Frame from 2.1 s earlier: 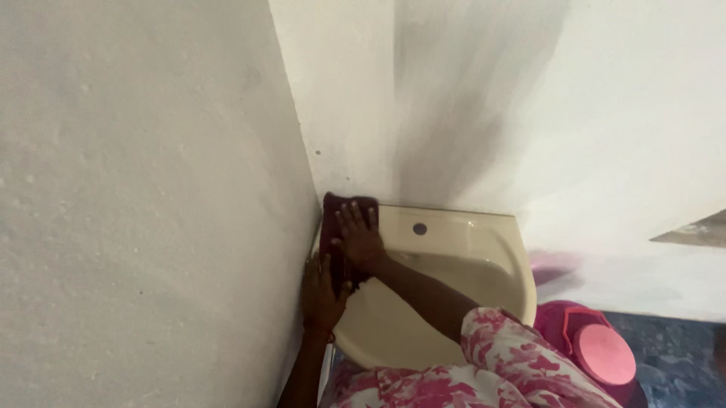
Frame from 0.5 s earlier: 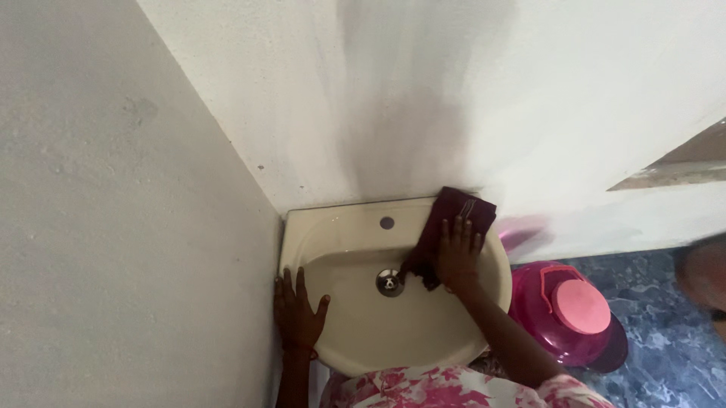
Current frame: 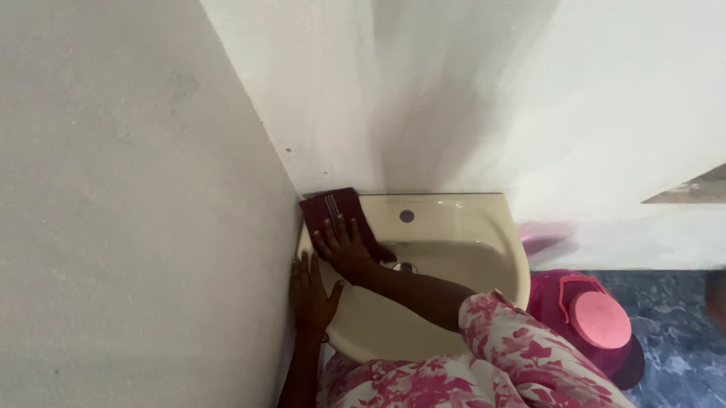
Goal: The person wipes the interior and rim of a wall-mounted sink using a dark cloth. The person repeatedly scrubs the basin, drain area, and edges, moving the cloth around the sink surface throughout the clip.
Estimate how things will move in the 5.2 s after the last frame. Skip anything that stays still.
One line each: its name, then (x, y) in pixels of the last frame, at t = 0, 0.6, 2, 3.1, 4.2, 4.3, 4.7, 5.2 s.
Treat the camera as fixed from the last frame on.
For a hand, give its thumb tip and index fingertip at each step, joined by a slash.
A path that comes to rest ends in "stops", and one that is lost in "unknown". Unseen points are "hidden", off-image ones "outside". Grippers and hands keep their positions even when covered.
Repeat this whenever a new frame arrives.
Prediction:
dark maroon cloth: (340, 227) (465, 235) (455, 230) (486, 241) (480, 232) (479, 229) (507, 259) (445, 234)
left hand: (342, 281)/(312, 253) (351, 283)/(321, 251) (358, 240)/(350, 227) (376, 250)/(354, 219) (441, 237)/(441, 208) (444, 236)/(440, 209) (447, 248)/(445, 214) (400, 256)/(383, 225)
right hand: (331, 265)/(308, 227) (453, 275)/(456, 221) (421, 253)/(443, 215) (465, 242)/(489, 216) (479, 214)/(486, 193) (480, 210)/(486, 191) (499, 250)/(499, 222) (430, 248)/(423, 220)

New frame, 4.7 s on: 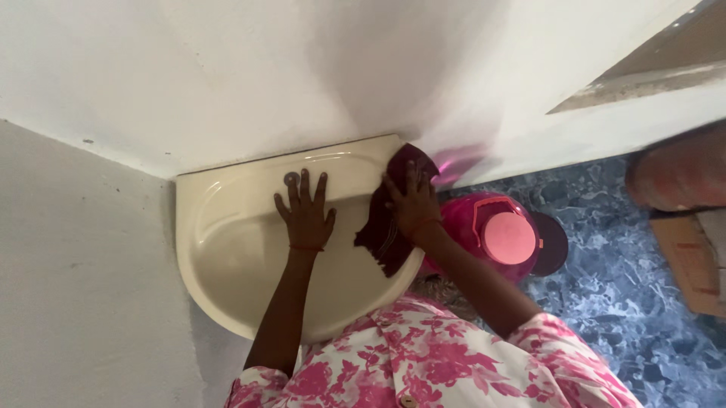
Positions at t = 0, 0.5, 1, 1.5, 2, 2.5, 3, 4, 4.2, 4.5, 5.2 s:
dark maroon cloth: (396, 211) (328, 195) (223, 212) (264, 234) (357, 239) (308, 289) (294, 263) (310, 266) (312, 272) stops
left hand: (334, 210)/(322, 175) (284, 229)/(255, 199) (243, 254)/(201, 236) (234, 261)/(220, 251) (238, 256)/(222, 240) (236, 247)/(216, 239) (239, 252)/(219, 240) (247, 266)/(229, 248) stops
right hand: (386, 203)/(384, 173) (315, 214)/(301, 185) (234, 241)/(197, 231) (254, 248)/(224, 240) (340, 246)/(327, 235) (306, 314)/(275, 309) (285, 259)/(271, 246) (300, 275)/(295, 237) (308, 286)/(304, 252) (310, 287)/(301, 251) (303, 290)/(299, 246)

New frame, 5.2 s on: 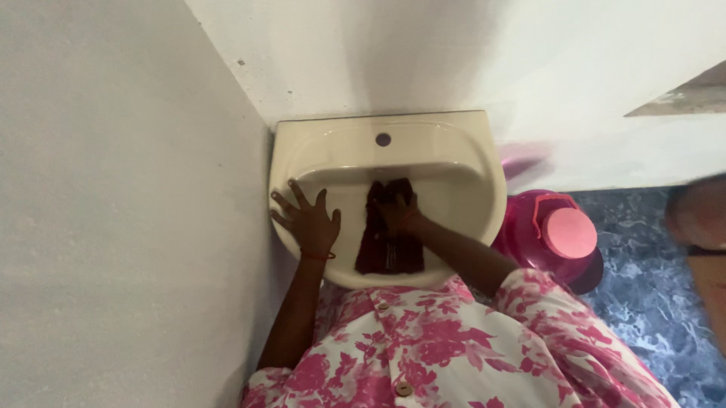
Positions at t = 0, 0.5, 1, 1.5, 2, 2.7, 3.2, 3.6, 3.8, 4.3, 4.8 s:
dark maroon cloth: (390, 228) (355, 256) (391, 220) (394, 255) (358, 214) (402, 241) (384, 255) (441, 252) (480, 201) (474, 228) (405, 250)
left hand: (337, 211)/(322, 190) (327, 212)/(308, 192) (329, 220)/(314, 198) (333, 215)/(315, 199) (332, 219)/(317, 199) (332, 217)/(317, 199) (335, 219)/(321, 199) (362, 240)/(350, 234) (403, 249)/(391, 251) (412, 250)/(402, 251) (411, 290)/(377, 269)
right hand: (376, 241)/(375, 202) (330, 264)/(315, 241) (379, 233)/(367, 203) (390, 275)/(372, 257) (341, 221)/(325, 204) (400, 256)/(391, 242) (381, 290)/(365, 245) (436, 284)/(419, 255) (487, 244)/(477, 210) (463, 251)/(462, 227) (401, 277)/(384, 260)

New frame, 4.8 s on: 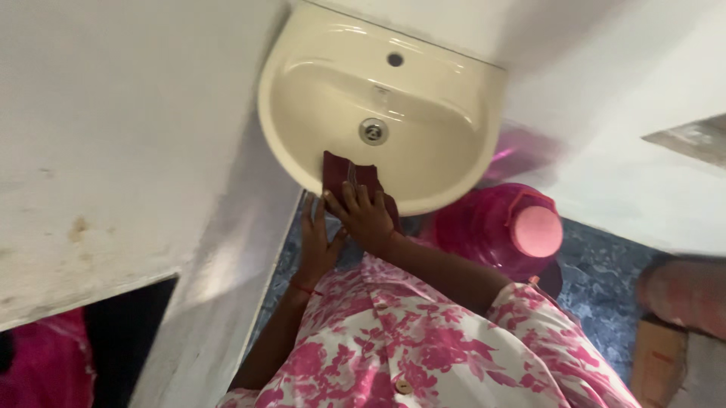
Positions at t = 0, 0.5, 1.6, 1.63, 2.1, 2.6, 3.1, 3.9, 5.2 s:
dark maroon cloth: (355, 188) (285, 150) (302, 181) (310, 185) (388, 190) (427, 179) (431, 171) (430, 113) (439, 170)
left hand: (346, 228)/(320, 197) (269, 190)/(266, 173) (299, 213)/(291, 192) (308, 214)/(300, 192) (383, 224)/(369, 188) (391, 227)/(388, 200) (413, 223)/(408, 197) (418, 218)/(414, 192) (412, 226)/(416, 193)
right hand: (343, 214)/(330, 189) (267, 185)/(254, 144) (293, 217)/(279, 178) (299, 219)/(288, 181) (396, 216)/(383, 194) (416, 219)/(425, 184) (425, 184)/(469, 167) (452, 99)/(466, 97) (434, 182)/(457, 158)

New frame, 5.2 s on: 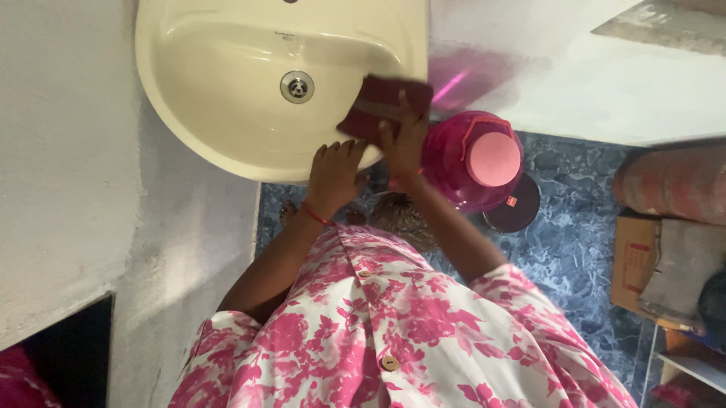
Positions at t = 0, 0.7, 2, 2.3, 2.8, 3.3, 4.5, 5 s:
dark maroon cloth: (386, 111) (369, 140) (175, 103) (237, 175) (305, 144) (247, 112) (148, 84) (249, 190)
left hand: (365, 177)/(363, 140) (322, 205)/(324, 169) (163, 171)/(134, 137) (193, 179)/(178, 150) (209, 187)/(170, 145) (203, 189)/(160, 143) (156, 171)/(118, 139) (184, 175)/(186, 156)
right hand: (383, 125)/(402, 95) (378, 136)/(381, 122) (155, 136)/(161, 71) (219, 187)/(228, 148) (294, 166)/(293, 132) (235, 121)/(212, 88) (128, 112)/(114, 42) (226, 218)/(203, 189)

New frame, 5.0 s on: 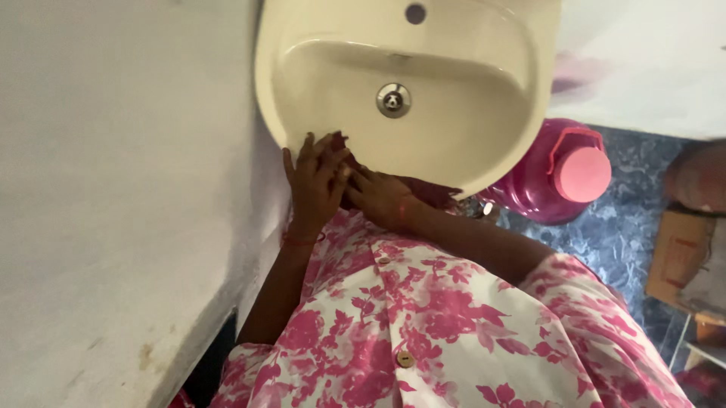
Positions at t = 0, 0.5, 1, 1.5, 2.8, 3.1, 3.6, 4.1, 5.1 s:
dark maroon cloth: (383, 181) (466, 164) (471, 173) (502, 123) (495, 117) (504, 105) (481, 52) (495, 112) (456, 153)
left hand: (345, 169)/(345, 151) (409, 201)/(399, 178) (433, 202)/(420, 189) (476, 203)/(482, 158) (467, 204)/(479, 155) (474, 201)/(485, 153) (473, 199)/(484, 153) (475, 194)/(477, 153) (411, 192)/(393, 152)
right hand: (362, 208)/(341, 181) (476, 202)/(478, 157) (458, 202)/(464, 181) (511, 142)/(513, 112) (487, 141)/(516, 96) (493, 124)/(530, 82) (503, 42)/outside (486, 147)/(481, 119) (438, 193)/(438, 163)

